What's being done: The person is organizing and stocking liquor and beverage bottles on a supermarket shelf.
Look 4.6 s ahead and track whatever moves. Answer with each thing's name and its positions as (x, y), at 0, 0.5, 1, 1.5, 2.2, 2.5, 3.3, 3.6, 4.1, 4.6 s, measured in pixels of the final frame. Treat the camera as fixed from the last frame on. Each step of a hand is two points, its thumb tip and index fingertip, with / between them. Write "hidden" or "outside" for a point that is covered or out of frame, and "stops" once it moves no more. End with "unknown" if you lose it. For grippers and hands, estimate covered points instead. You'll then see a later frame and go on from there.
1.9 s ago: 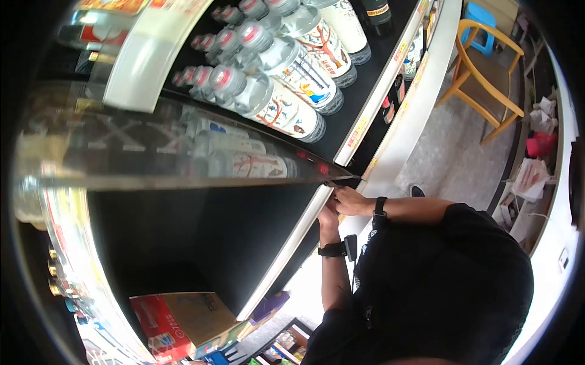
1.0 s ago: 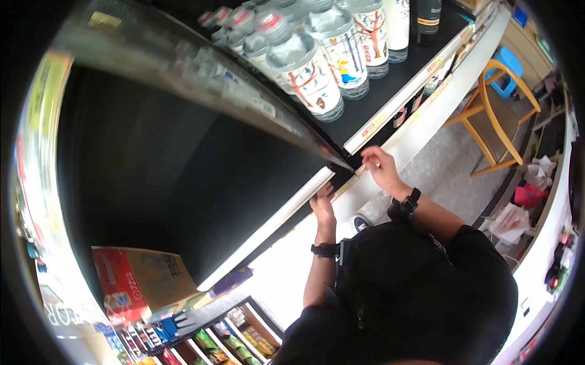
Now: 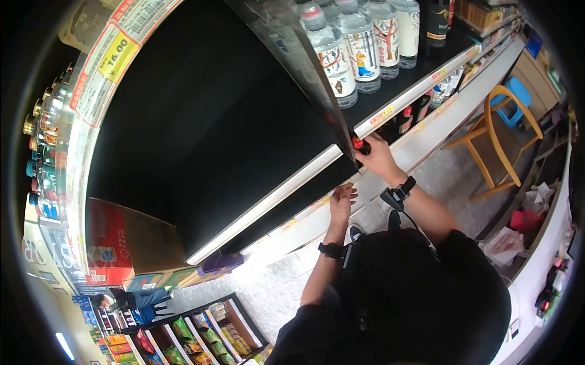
dark flat liquor bottle with red cap: (361, 149) (367, 162) (343, 193) (310, 186) (318, 186) (313, 181) (320, 185) hidden hidden hidden
left hand: (346, 185)/(350, 185) (352, 182)/(356, 180) (324, 185)/(331, 185) (295, 189)/(307, 181) (302, 178)/(313, 172) (301, 168)/(307, 163) (300, 168)/(305, 162) (316, 178)/(322, 176) (339, 189)/(342, 189) (347, 188)/(351, 187)
right hand: (353, 148)/(357, 137) (371, 171)/(375, 158) (341, 200)/(334, 190) (306, 186)/(306, 178) (319, 195)/(317, 176) (314, 192)/(307, 172) (326, 188)/(324, 176) (367, 170)/(365, 166) (355, 131)/(357, 126) (368, 146)/(375, 136)

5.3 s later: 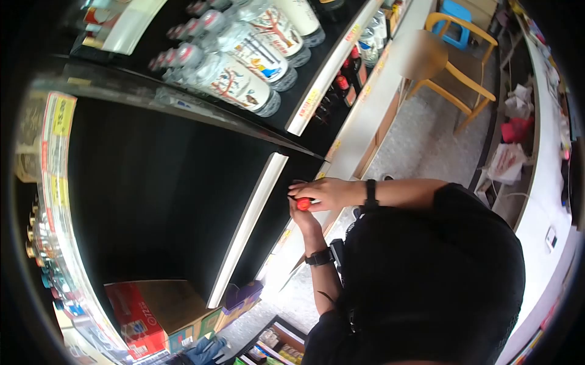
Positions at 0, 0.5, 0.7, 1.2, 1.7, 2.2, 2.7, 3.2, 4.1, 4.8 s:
dark flat liquor bottle with red cap: (301, 198) (278, 199) (275, 198) hidden hidden hidden hidden hidden hidden hidden
dark flat liquor bottle with red cap: hidden hidden hidden hidden hidden hidden (314, 123) (331, 128) (295, 173) (293, 169)
left hand: (289, 196)/(297, 183) (267, 211)/(275, 192) (265, 209)/(274, 191) (256, 192)/(264, 177) (262, 186)/(268, 177) (288, 190)/(295, 187) (308, 190)/(314, 189) (313, 189)/(319, 188) (282, 186)/(294, 169) (280, 178)/(294, 162)
right hand: (308, 207)/(296, 194) (276, 204)/(272, 192) (274, 203)/(266, 188) (274, 188)/(278, 185) (279, 191)/(278, 188) (325, 142)/(324, 135) (311, 124)/(313, 115) (331, 133)/(333, 119) (292, 176)/(286, 167) (300, 175)/(294, 156)

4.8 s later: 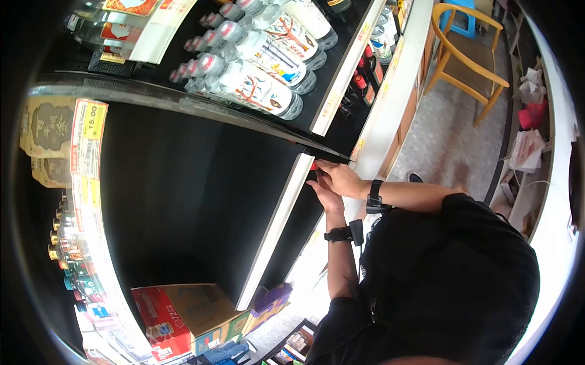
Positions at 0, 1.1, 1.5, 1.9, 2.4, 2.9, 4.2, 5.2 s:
dark flat liquor bottle with red cap: (365, 90) (365, 90) (360, 89) (368, 89) (374, 142) (320, 191) (321, 165) (321, 161)
left hand: (306, 181)/(318, 165) (323, 177)/(332, 172) (349, 176)/(355, 175) (356, 178)/(363, 178) (338, 197)/(350, 195) (309, 202)/(318, 189) (303, 184)/(315, 172) (333, 187)/(340, 183)
right hand: (325, 177)/(317, 159) (365, 97)/(366, 81) (358, 90)/(359, 81) (365, 96)/(367, 89) (378, 141)/(379, 131) (317, 197)/(312, 188) (344, 178)/(336, 169) (345, 129)/(353, 122)

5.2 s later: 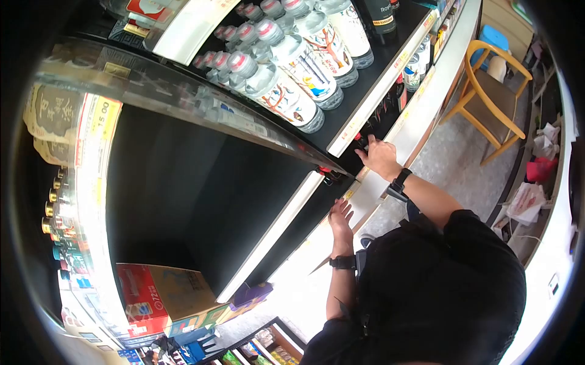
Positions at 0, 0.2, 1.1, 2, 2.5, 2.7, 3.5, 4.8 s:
dark flat liquor bottle with red cap: (361, 141) (362, 137) (351, 204) (316, 197) (325, 190) (329, 186) hidden hidden
dark flat liquor bottle with red cap: hidden hidden hidden hidden hidden hidden (380, 118) (387, 131)
left hand: (335, 201)/(343, 198) (338, 201)/(345, 198) (326, 210)/(335, 202) (310, 209)/(312, 196) (315, 195)/(313, 185) (315, 193)/(313, 184) (346, 198)/(350, 195) (353, 202)/(356, 200)
right hand: (361, 149)/(371, 143) (356, 142)/(364, 136) (344, 215)/(345, 198) (320, 205)/(321, 192) (329, 200)/(329, 189) (339, 198)/(337, 193) (369, 119)/(377, 106) (387, 138)/(393, 126)

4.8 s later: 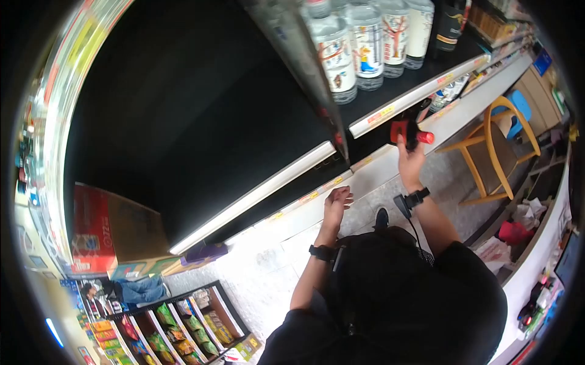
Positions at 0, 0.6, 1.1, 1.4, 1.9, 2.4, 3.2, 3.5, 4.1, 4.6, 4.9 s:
dark flat liquor bottle with red cap: (409, 135) (340, 197) (311, 176) (308, 176) (309, 181) (313, 180) hidden hidden hidden hidden hidden
dark flat liquor bottle with red cap: hidden hidden hidden hidden hidden hidden hidden (389, 123) (395, 140) (339, 206) (301, 202)
left hand: (347, 189)/(350, 188) (319, 196)/(324, 195) (293, 188)/(299, 177) (293, 182)/(301, 172) (295, 182)/(304, 173) (303, 175)/(308, 168) (332, 182)/(336, 181) (356, 177)/(359, 175) (356, 187)/(358, 184) (317, 204)/(317, 198) (294, 212)/(294, 199)
right hand: (406, 141)/(415, 133) (333, 206)/(337, 185) (297, 185)/(307, 171) (295, 181)/(308, 167) (304, 186)/(313, 176) (309, 177)/(317, 176) (386, 142)/(397, 135) (381, 120)/(392, 108) (393, 146)/(399, 131) (337, 214)/(337, 195) (299, 209)/(296, 190)

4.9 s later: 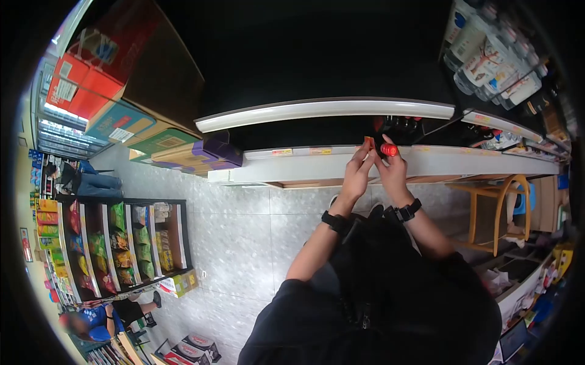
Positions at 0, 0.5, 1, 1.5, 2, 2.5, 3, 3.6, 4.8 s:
dark flat liquor bottle with red cap: (379, 147) (367, 131) hidden hidden hidden hidden hidden hidden hidden
dark flat liquor bottle with red cap: (484, 142) (484, 142) (484, 142) (484, 142) (484, 142) (489, 141) (488, 148) (456, 175) (352, 132)
left hand: (371, 152)/(366, 142) (359, 125)/(367, 127) (359, 110)/(368, 113) (361, 109)/(368, 110) (374, 133)/(378, 142) (434, 156)/(432, 159) (460, 173)/(456, 175) (444, 159)/(442, 165) (348, 128)/(361, 124)
right hand: (374, 153)/(382, 133) (362, 125)/(369, 122) (360, 129)/(358, 127) (350, 127)/(351, 125) (414, 159)/(413, 155) (493, 132)/(501, 133) (494, 136)/(493, 140) (485, 168)/(489, 174) (367, 119)/(369, 114)

